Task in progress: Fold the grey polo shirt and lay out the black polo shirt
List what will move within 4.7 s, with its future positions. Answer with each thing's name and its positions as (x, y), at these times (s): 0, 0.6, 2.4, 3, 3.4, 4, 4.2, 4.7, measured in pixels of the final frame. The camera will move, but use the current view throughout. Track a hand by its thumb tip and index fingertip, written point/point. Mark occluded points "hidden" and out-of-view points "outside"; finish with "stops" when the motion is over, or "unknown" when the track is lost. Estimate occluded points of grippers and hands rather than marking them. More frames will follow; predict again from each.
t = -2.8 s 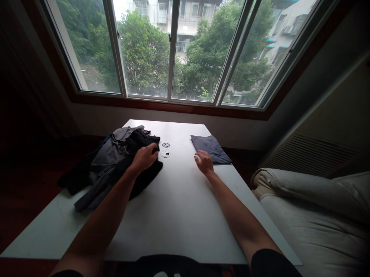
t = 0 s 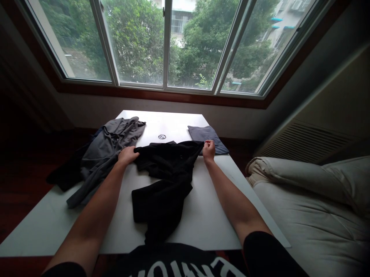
black polo shirt: (168, 181) (167, 181) (154, 156) (161, 165) (167, 173) (163, 186) (163, 183) (163, 183)
left hand: (139, 155)/(137, 153) (139, 146)/(137, 145) (118, 95)/(115, 95) unknown
right hand: (206, 143)/(202, 141) (187, 158)/(192, 160) (205, 118)/(209, 120) unknown

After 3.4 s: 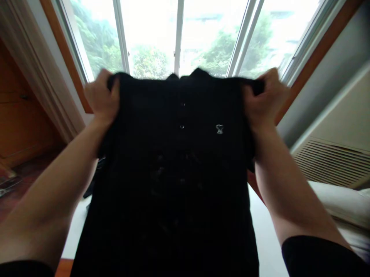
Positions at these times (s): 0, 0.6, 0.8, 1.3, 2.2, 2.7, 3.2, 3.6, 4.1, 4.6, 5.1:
black polo shirt: (176, 185) (170, 203) (171, 199) stops
left hand: (115, 91)/(114, 90) (162, 167)/(161, 160) (162, 169)/(160, 162) (166, 164)/(162, 157) (165, 164)/(164, 159) (166, 165)/(164, 160) stops
right hand: (229, 90)/(236, 91) (181, 161)/(180, 155) (178, 168)/(178, 161) (174, 162)/(179, 157) (180, 161)/(182, 156) (180, 163)/(179, 161) stops

